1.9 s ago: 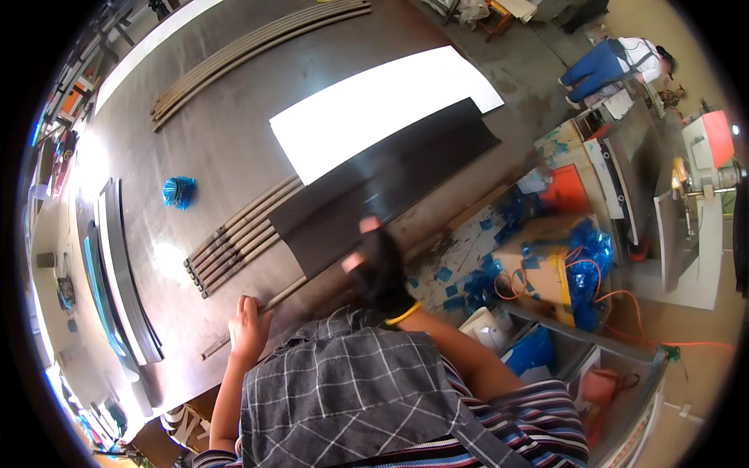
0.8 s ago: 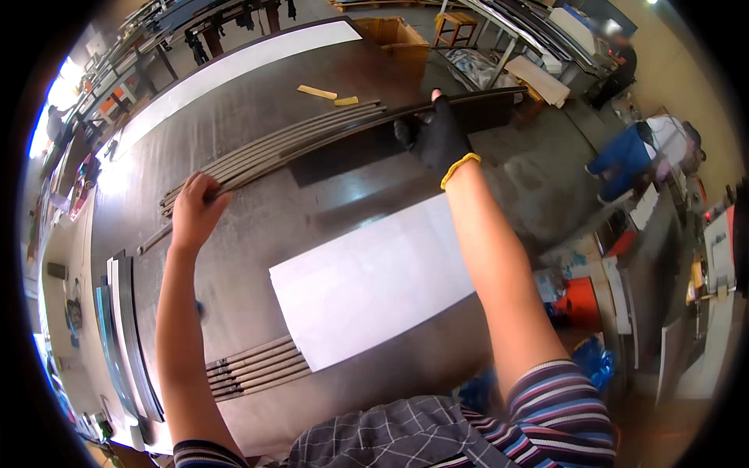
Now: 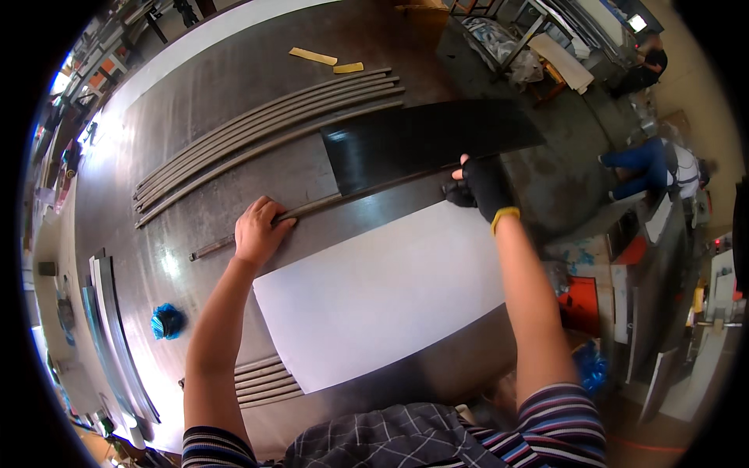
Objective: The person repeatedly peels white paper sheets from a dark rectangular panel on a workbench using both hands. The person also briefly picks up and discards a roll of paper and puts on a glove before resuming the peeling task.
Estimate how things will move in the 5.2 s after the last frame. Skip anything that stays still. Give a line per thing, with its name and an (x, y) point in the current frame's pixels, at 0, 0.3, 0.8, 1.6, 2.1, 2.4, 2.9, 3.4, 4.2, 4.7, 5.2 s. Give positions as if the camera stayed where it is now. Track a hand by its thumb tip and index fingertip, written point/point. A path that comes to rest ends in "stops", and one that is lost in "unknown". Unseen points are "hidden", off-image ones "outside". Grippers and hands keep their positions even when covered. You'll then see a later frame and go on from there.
metal rod with black sheet: (392, 158) (389, 161) (366, 152) stops
metal rod with black sheet: (275, 399) (275, 399) (275, 399) (277, 385) (307, 399) (302, 397) (297, 423) (297, 433) (298, 429) stops
white backing paper sheet: (396, 310) (396, 310) (396, 310) (395, 315) (415, 331) (431, 309) (414, 374) (350, 446) (341, 445) (343, 444) (351, 437)
left hand: (287, 222)/(277, 214) (280, 227)/(271, 218) (218, 398)/(206, 401) (201, 393)/(199, 391) (222, 407)/(220, 404) (227, 407)/(219, 404) (287, 411)/(276, 409) (290, 425)/(279, 424) stops
right hand: (458, 163)/(453, 178) (493, 247)/(495, 255) (539, 260)/(536, 259) (536, 246)/(539, 254) (550, 261)/(547, 267) (547, 296)/(551, 299) (396, 377)/(415, 352) (311, 435)/(302, 415) (316, 418)/(321, 415) stops

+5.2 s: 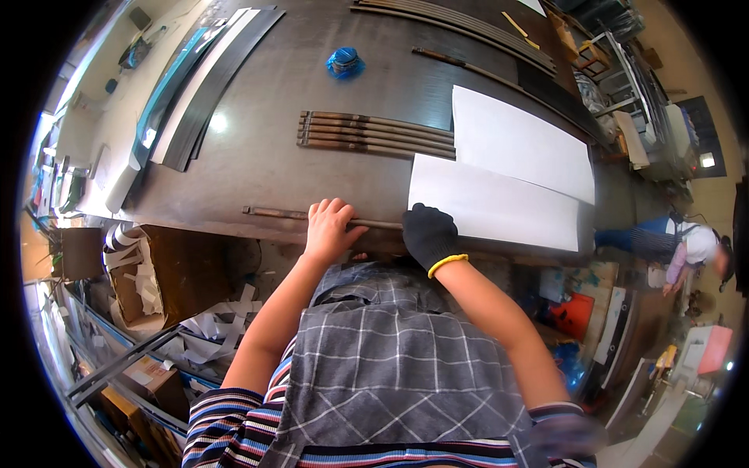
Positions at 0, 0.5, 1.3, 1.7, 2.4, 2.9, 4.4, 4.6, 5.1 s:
metal rod with black sheet: (384, 225) (427, 212) (478, 223) (493, 207) (433, 216) (444, 215) (455, 215) stops
white backing paper sheet: (501, 205) (520, 217) (587, 233) (585, 233) (187, 94) stops
left hand: (361, 229)/(352, 219) (329, 238)/(320, 227) (445, 273)/(453, 229) (492, 240)/(486, 207) (258, 172)/(246, 156) (305, 237)/(301, 227) (296, 235)/(290, 225) (299, 237)/(291, 226) (289, 236)/(284, 226)
right hand: (411, 221)/(414, 224) (548, 236)/(557, 237) (601, 264)/(606, 261) (561, 248)/(560, 244) (472, 237)/(499, 221) (359, 249)/(391, 213) (374, 235)/(409, 207) (489, 233)/(516, 223) (509, 236)/(536, 224)

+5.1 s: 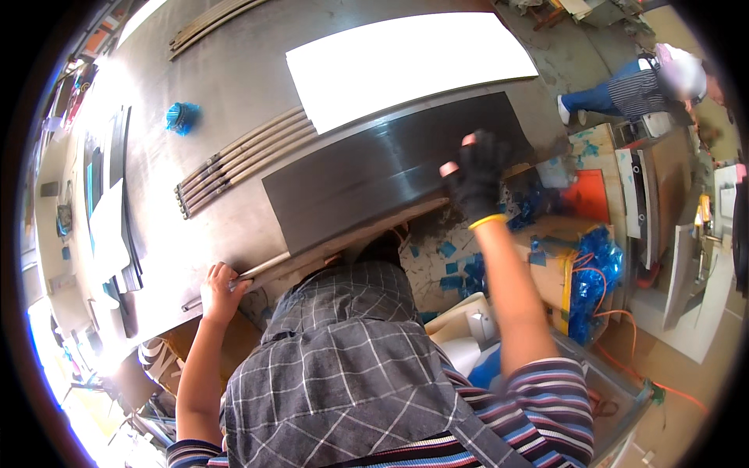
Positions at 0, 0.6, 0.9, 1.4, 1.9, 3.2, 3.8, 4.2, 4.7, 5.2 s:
metal rod with black sheet: (369, 181) (367, 172) (364, 181) (374, 169) (379, 174) (478, 61) (482, 91) (488, 87) (454, 107) (452, 105)
left hand: (242, 286)/(231, 282) (248, 279)/(240, 276) (246, 279)/(238, 277) (247, 281)/(238, 277) (245, 275)/(236, 267) (233, 187)/(222, 185) (307, 196)/(297, 189) (319, 199)/(309, 192) (358, 192)/(345, 184) (233, 182)/(219, 181)
right hand: (447, 164)/(471, 136) (317, 238)/(331, 202) (475, 148)/(503, 132) (453, 162)/(478, 137) (350, 233)/(377, 206) (475, 57)/(463, 88) (481, 120)/(470, 141) (525, 107)/(549, 97) (537, 109)/(552, 94) (362, 167)/(367, 140)

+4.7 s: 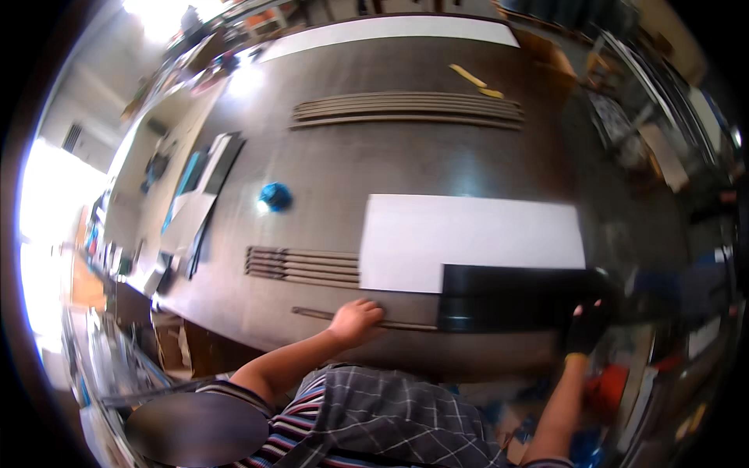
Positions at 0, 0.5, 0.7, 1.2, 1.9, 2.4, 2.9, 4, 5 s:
white backing paper sheet: (187, 222) (187, 222) (195, 220) (148, 251) (128, 266) (156, 334) hidden hidden hidden
white backing paper sheet: (468, 248) (468, 248) (468, 248) (468, 248) (468, 248) (468, 248) (468, 248) (468, 248) (474, 265)
left hand: (382, 331)/(375, 320) (296, 269)/(288, 259) (204, 240)/(199, 253) (164, 273)/(168, 272) (138, 290)/(137, 289) (161, 324)/(159, 328) (248, 334)/(247, 324) (370, 304)/(375, 275) (249, 272)/(243, 271)
right hand: (578, 311)/(599, 300) (390, 319)/(403, 301) (363, 314)/(377, 301) (333, 320)/(345, 317) (322, 367)/(331, 370) (316, 420)/(324, 422) (311, 421)/(311, 422) (385, 288)/(413, 267) (591, 288)/(587, 294)

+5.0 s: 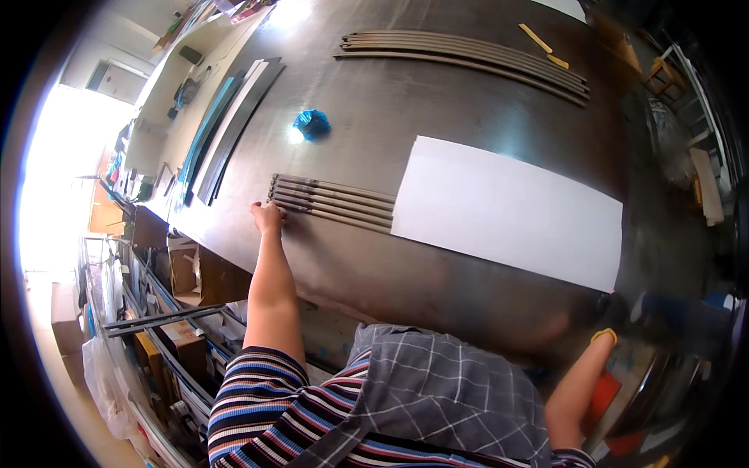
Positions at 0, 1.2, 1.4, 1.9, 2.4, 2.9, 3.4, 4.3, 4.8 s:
metal rod with black sheet: (357, 222) (373, 281) (378, 282) (341, 283) (347, 279) (349, 279) (352, 276) (391, 269) (377, 265)
white backing paper sheet: (510, 232) (504, 283) (497, 279) (440, 283) (446, 284) (450, 284) (454, 289) (515, 301) (474, 266)
left hand: (272, 200)/(265, 198) (334, 272)/(328, 256) (361, 281)/(356, 269) (332, 279)/(325, 270) (334, 278)/(329, 267) (335, 277)/(329, 267) (332, 275)/(325, 266) (314, 275)/(311, 259) (395, 325)/(406, 287)
right hand: (616, 291)/(610, 296) (579, 329)/(604, 321) (488, 307)/(520, 288) (377, 292)/(384, 288) (374, 283)/(382, 285) (374, 283)/(382, 284) (370, 280)/(374, 281) (537, 349)/(549, 352) (507, 313)/(518, 298)

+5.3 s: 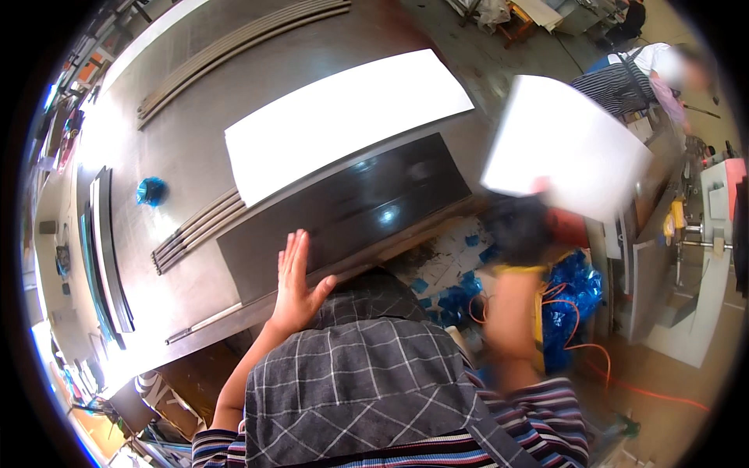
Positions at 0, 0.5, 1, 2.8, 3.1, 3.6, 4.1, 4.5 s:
metal rod with black sheet: (334, 222) (311, 237) (316, 238) (337, 228) (338, 224) (343, 218) (418, 197) (461, 160)
white backing paper sheet: (562, 150) (85, 262) (105, 275) stops
left hand: (335, 282)/(308, 237) (109, 301)/(108, 298) (236, 306)/(226, 302) (232, 312)/(217, 306) (229, 312)/(215, 307) (236, 306)/(228, 303) (338, 264)/(326, 261) (369, 248)/(356, 239)
right hand: (531, 193)/(516, 183) (308, 293)/(311, 276) (391, 219)/(411, 188) (377, 214)/(404, 188) (477, 168)/(499, 156) (238, 340)/(235, 298) (365, 293)/(388, 257) (385, 258)/(398, 219)

